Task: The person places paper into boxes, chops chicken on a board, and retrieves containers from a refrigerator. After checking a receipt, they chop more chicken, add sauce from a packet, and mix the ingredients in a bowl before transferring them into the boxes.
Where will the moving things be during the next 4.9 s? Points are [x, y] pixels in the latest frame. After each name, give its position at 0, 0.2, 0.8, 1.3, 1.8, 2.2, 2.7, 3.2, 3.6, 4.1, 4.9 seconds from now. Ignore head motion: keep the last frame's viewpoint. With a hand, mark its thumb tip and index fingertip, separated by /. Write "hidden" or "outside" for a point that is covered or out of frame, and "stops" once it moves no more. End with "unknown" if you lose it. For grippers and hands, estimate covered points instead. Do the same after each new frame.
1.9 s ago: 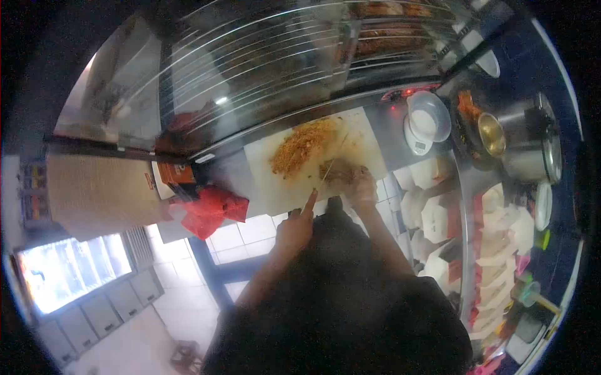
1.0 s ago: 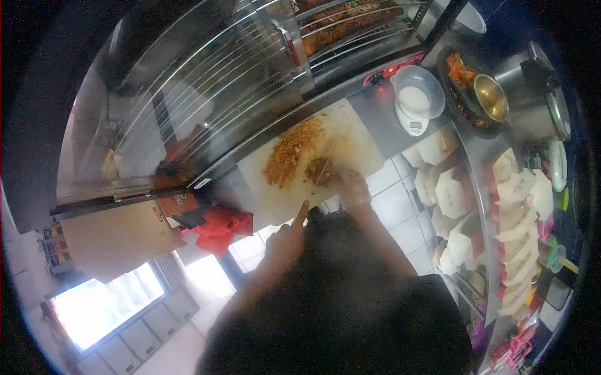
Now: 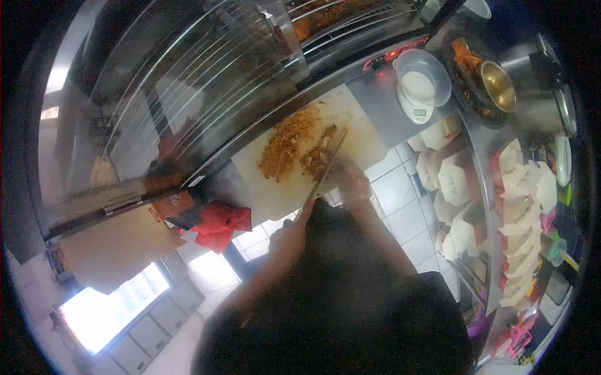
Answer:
long kitchen knife: [327, 169] [332, 154] [324, 172] [329, 157] [328, 164] [333, 148] [288, 176] [266, 193] [313, 175] [334, 155] [342, 156]
chopped fried chicken piece: [317, 161] [319, 158] [318, 159] [318, 155] [319, 157] [317, 153] [314, 154] [291, 151] [313, 149] stops
left hand: [298, 225]/[305, 197] [308, 198]/[314, 174] [304, 221]/[305, 195] [315, 205]/[312, 181] [316, 210]/[314, 183] [321, 192]/[319, 167] [287, 233]/[275, 212] [276, 251]/[262, 234] [303, 232]/[294, 208] [317, 215]/[317, 185] [328, 201]/[329, 178]
right hand: [336, 170]/[338, 159] [337, 171]/[341, 158] [338, 171]/[341, 155] [339, 163]/[344, 149] [337, 163]/[344, 147] [331, 171]/[341, 155] [317, 146]/[314, 133] [285, 167]/[280, 157] [343, 149]/[348, 139] [355, 153]/[357, 142] [355, 153]/[358, 144]

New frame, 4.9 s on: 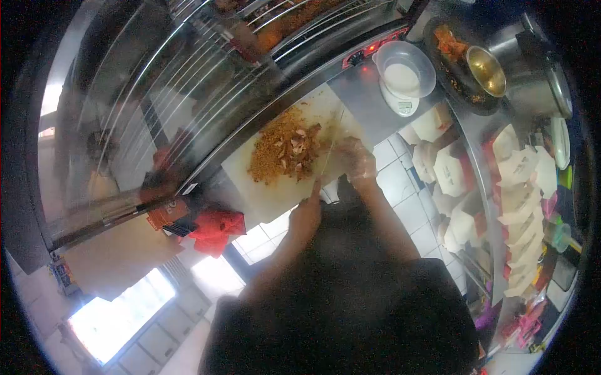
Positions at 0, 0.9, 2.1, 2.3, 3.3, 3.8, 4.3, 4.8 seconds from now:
long kitchen knife: [329, 156] [261, 189] [284, 200] stops
chopped fried chicken piece: [300, 150] [285, 148] [289, 139] stops
sliding glass warmer door: [174, 103] [174, 103] [155, 133] [157, 131] [143, 120] [111, 99] [62, 147] [62, 147]
left hand: [317, 200]/[316, 178] [279, 244]/[270, 230] [118, 233]/[116, 235] [107, 227]/[108, 226] [78, 210]/[88, 197] [165, 250]/[172, 245] [196, 255]/[202, 253] [205, 262]/[212, 258]
right hand: [340, 151]/[342, 142] [282, 154]/[283, 126] [217, 57]/[238, 53] [265, 25]/[282, 26] [121, 193]/[118, 176] [140, 164]/[134, 143] [67, 151]/[74, 128] [101, 21]/[109, 8]

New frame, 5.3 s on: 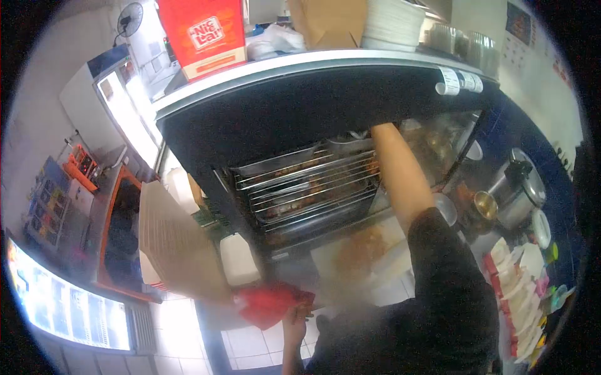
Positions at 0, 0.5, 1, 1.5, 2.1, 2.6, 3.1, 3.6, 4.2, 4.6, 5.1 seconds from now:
handful of fried chicken bits: hidden hidden [351, 141] [353, 174] [384, 240] [438, 212] stops
left hand: [303, 304]/[306, 303] [328, 305]/[326, 296] [353, 243]/[353, 242] [320, 177]/[339, 166] [330, 247]/[340, 240] [370, 249]/[377, 250] [438, 202]/[438, 206] [389, 230]/[382, 230] [307, 276]/[311, 272] [284, 292]/[289, 289] [301, 286]/[306, 285]
right hand: [346, 102]/[348, 93] [343, 117]/[345, 100] [342, 140]/[341, 133] [362, 185]/[354, 176] [380, 239]/[380, 232] [441, 205]/[440, 202] [452, 226]/[451, 225] [456, 220]/[456, 215] [306, 224]/[296, 211] [272, 226]/[275, 217] [267, 136]/[268, 130]

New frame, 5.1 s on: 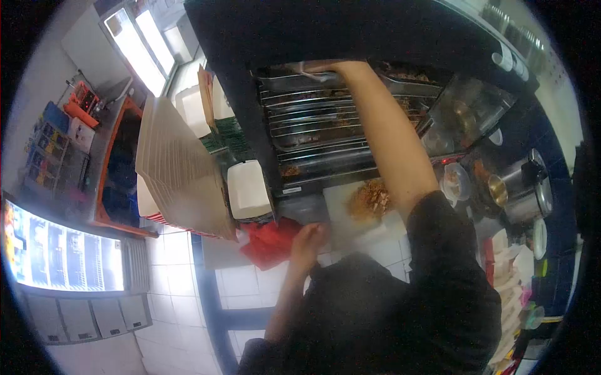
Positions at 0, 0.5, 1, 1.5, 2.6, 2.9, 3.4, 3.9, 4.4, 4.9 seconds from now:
metal tray of fried chicken bits: [300, 80] [310, 91] [304, 104] [275, 104] [304, 140] [320, 130] [275, 121] [280, 129] [296, 135] [310, 85]
handful of fried chicken bits: hidden hidden [332, 107] [460, 140] hidden hidden [457, 185] stops
handful of fried chicken bits: hidden hidden hidden hidden hidden hidden [333, 112] [471, 176] [457, 179] [457, 179]
left hand: [318, 226]/[322, 226] [298, 139]/[307, 136] [319, 132]/[332, 138] [328, 145]/[330, 147] [333, 202]/[342, 208] [330, 204]/[338, 205] [315, 196]/[321, 195] [324, 197]/[319, 186] [329, 192]/[322, 182] [316, 111]/[321, 106]
right hand: [306, 55]/[305, 49] [309, 91]/[303, 86] [331, 113]/[327, 95] [467, 145]/[476, 136] [468, 160]/[463, 150] [376, 122]/[361, 108] [371, 129]/[367, 117] [473, 175]/[473, 169] [485, 171]/[485, 168] [399, 75]/[395, 59]

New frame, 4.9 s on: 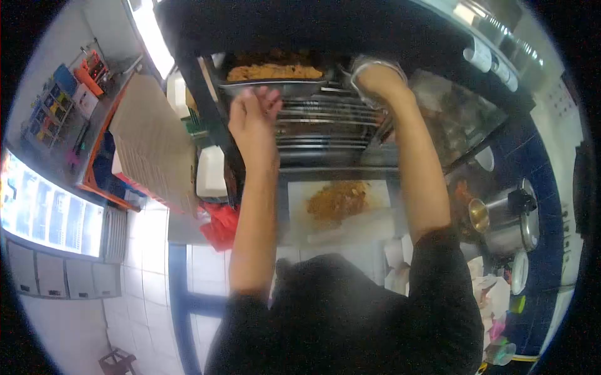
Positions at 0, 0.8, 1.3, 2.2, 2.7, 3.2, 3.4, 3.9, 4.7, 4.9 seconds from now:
sliding glass warmer door: [451, 117] [451, 117] [451, 117] [447, 123] [348, 108] [338, 107] stops
left hand: [245, 93]/[257, 91] [251, 206]/[255, 203] [321, 231]/[321, 229] [392, 129]/[386, 126] [277, 123]/[270, 125] [363, 219]/[364, 210] [370, 233]/[367, 230] [352, 236]/[350, 225] [339, 235]/[338, 226] [330, 240]/[331, 225]
right hand: [358, 71]/[359, 56] [352, 50]/[361, 42] [413, 161]/[417, 153] [379, 227]/[379, 212] [436, 225]/[419, 218] [410, 227]/[386, 228] [405, 235]/[381, 235] [447, 241]/[423, 235] [411, 220]/[397, 223] [400, 227]/[391, 228]

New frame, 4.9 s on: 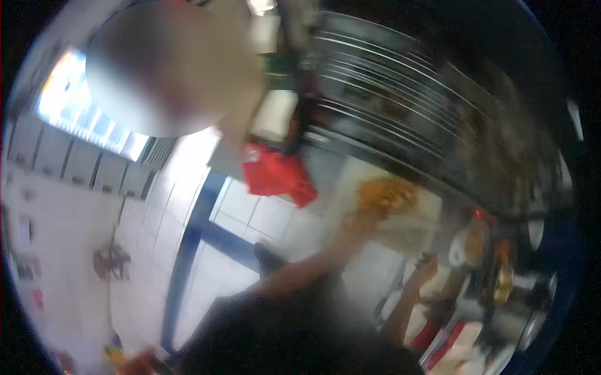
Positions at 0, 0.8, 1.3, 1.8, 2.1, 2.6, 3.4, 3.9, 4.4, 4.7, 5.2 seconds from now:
left hand: [363, 231]/[371, 216] [172, 199]/[172, 201] [161, 189]/[161, 196] [199, 43]/[201, 46] outside outside outside outside outside outside outside
right hand: [435, 253]/[426, 249] [154, 116]/[151, 116] [170, 73]/[178, 69] [273, 65]/[278, 69] [278, 32]/[278, 37] outside outside outside outside outside outside

